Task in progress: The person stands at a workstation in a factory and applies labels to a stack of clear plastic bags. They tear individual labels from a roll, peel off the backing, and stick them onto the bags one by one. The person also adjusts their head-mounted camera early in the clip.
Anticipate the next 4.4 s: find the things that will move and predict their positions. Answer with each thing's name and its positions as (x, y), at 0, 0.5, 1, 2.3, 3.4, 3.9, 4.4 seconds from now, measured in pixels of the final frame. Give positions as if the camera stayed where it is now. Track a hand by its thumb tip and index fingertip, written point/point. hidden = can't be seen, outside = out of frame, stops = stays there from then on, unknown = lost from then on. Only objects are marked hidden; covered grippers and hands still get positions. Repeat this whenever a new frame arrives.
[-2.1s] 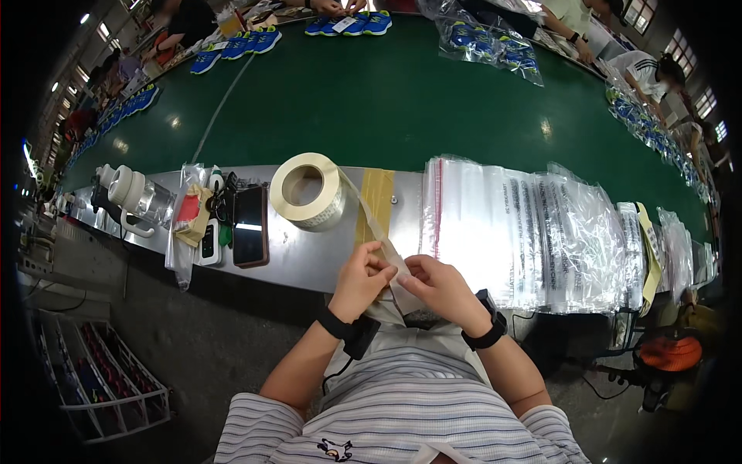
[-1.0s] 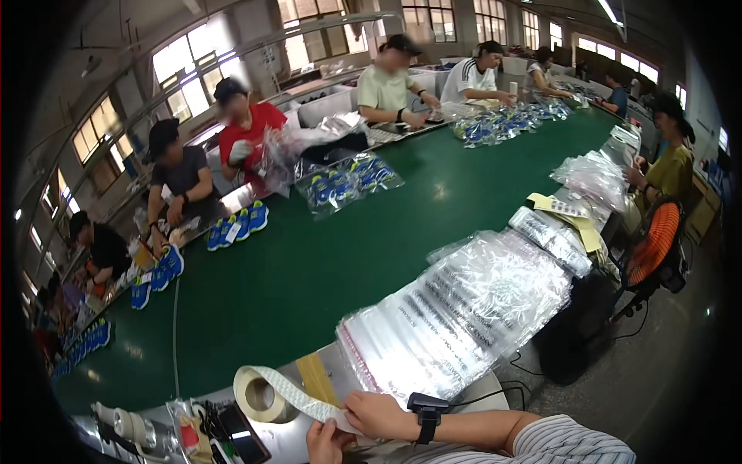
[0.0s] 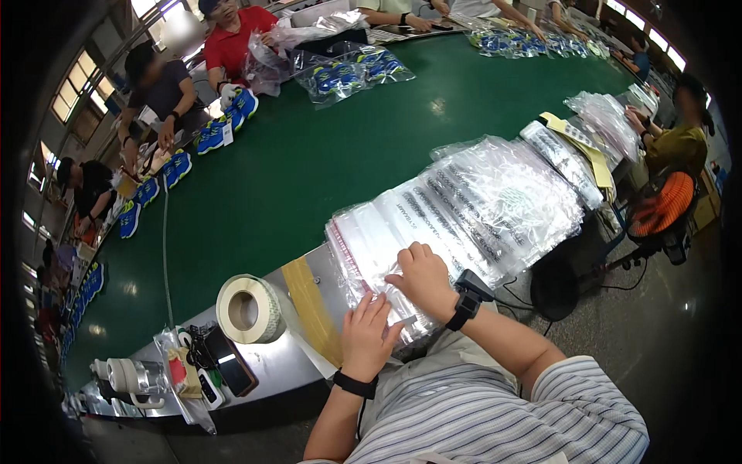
small white label: (405, 322) (403, 321) (371, 302) (404, 260) hidden hidden hidden
clear plastic bag: (400, 249) (407, 255) (405, 253) (418, 248) (500, 202) stops
left hand: (400, 324)/(389, 305) (396, 324)/(386, 304) (373, 331)/(377, 307) (397, 253)/(409, 248) (362, 376)/(365, 370) (353, 344)/(356, 334) (334, 321)/(357, 306)
right hand: (394, 271)/(404, 262) (401, 264)/(406, 260) (403, 265)/(411, 261) (445, 239)/(444, 248) (489, 227)/(493, 211) (374, 329)/(374, 324) (370, 335)/(373, 330)

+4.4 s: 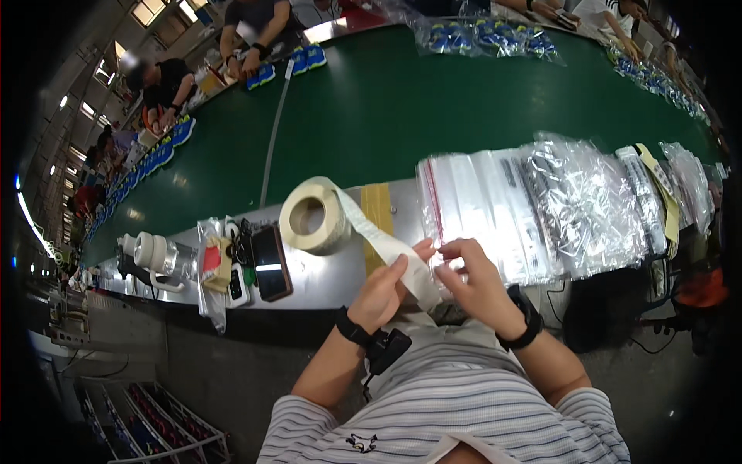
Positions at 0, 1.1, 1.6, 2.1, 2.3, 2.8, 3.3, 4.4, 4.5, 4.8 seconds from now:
left hand: (401, 252)/(426, 247) (377, 236)/(380, 239) (340, 252)/(347, 245) (406, 303)/(400, 295) (417, 292)/(404, 274) (390, 284)/(373, 264) (404, 283)/(391, 267) (414, 281)/(419, 280) (412, 279)/(418, 279) (397, 270)/(402, 274)
right hand: (432, 278)/(434, 275) (480, 290)/(470, 287) (506, 281)/(511, 277) (445, 291)/(436, 293) (426, 289)/(422, 290) (423, 286)/(424, 282) (426, 282)/(424, 284) (433, 290)/(436, 285) (435, 292)/(437, 287) (436, 291)/(445, 289)

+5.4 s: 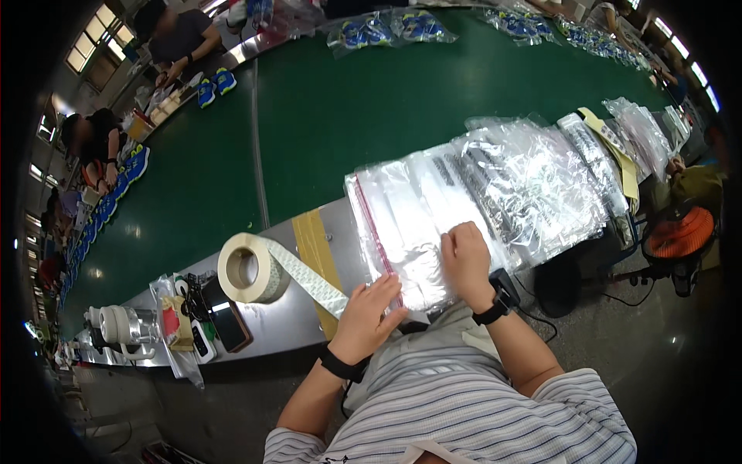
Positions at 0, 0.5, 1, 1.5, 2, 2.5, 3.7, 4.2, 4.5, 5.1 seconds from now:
small white label: (406, 266) (436, 240) (432, 251) (434, 254) (423, 241) hidden hidden hidden hidden hidden
small white label: hidden hidden hidden hidden hidden hidden (379, 326) (338, 301) (377, 274) (427, 236)
clear plastic bag: (417, 226) (425, 219) (424, 222) (422, 230) (423, 229) (529, 181) (531, 188) stops
left hand: (404, 316)/(395, 290) (434, 224)/(440, 226) (408, 211)/(428, 222) (430, 234)/(431, 242) (414, 218)/(425, 237) (298, 310)/(335, 307) (386, 335)/(368, 330) (345, 305)/(347, 296) (413, 317)/(407, 283) (425, 225)/(434, 224)
right hand: (447, 238)/(453, 242) (473, 227)/(473, 227) (451, 276)/(454, 250) (456, 270)/(460, 264) (462, 301)/(461, 281) (578, 203)/(564, 195) (400, 321)/(391, 316) (415, 306)/(427, 296) (421, 249)/(431, 246) (482, 229)/(483, 230)

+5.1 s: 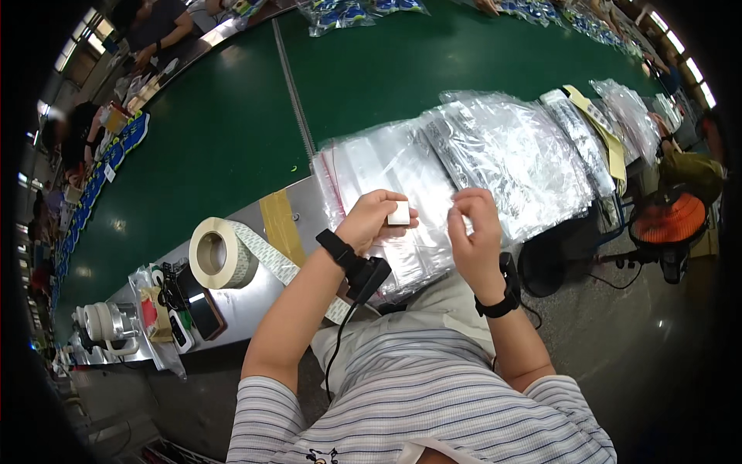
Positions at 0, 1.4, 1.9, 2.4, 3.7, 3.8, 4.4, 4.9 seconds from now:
roll of labels with backing strip: (223, 254) (215, 262) (222, 259) (226, 260) (237, 257) (237, 257) (237, 257) (216, 265)
small white label: hidden hidden (322, 284) (317, 283) (400, 195) (398, 200) hidden hidden
clear plastic bag: (388, 203) (507, 168) (507, 168) (507, 168) (507, 168) (507, 168) hidden hidden
clear plastic bag: hidden (390, 204) (390, 204) (390, 204) (391, 200) (393, 201) (528, 158) (509, 167)
left hand: (396, 201)/(406, 201) (333, 309)/(335, 312) (310, 293)/(312, 286) (299, 284)/(303, 282) (393, 178)/(409, 183) (374, 170)/(405, 185) (305, 277)/(332, 277) (328, 318)/(345, 321)
right hand: (454, 205)/(455, 207) (356, 301)/(352, 299) (338, 285)/(339, 279) (339, 282)/(344, 278) (402, 229)/(404, 219) (395, 250)/(398, 226) (585, 201)/(593, 197) (343, 307)/(340, 305)

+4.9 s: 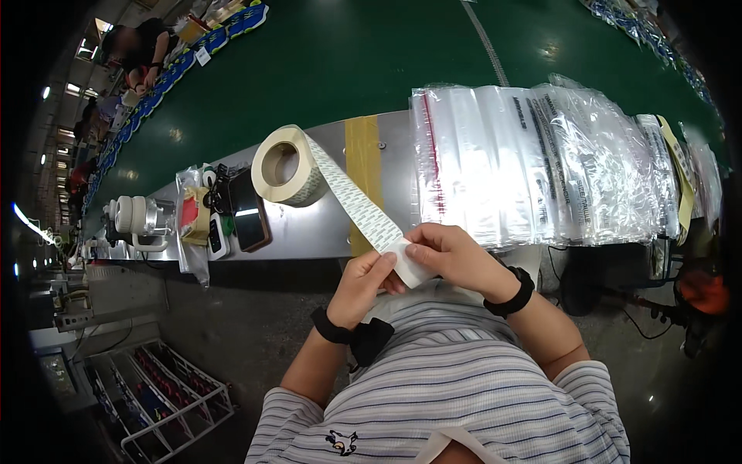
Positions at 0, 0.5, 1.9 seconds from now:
left hand: (388, 258)/(403, 267) (395, 240)/(397, 230) (462, 143)/(488, 152)
right hand: (410, 251)/(405, 249) (407, 243)/(396, 235) (512, 183)/(511, 184)

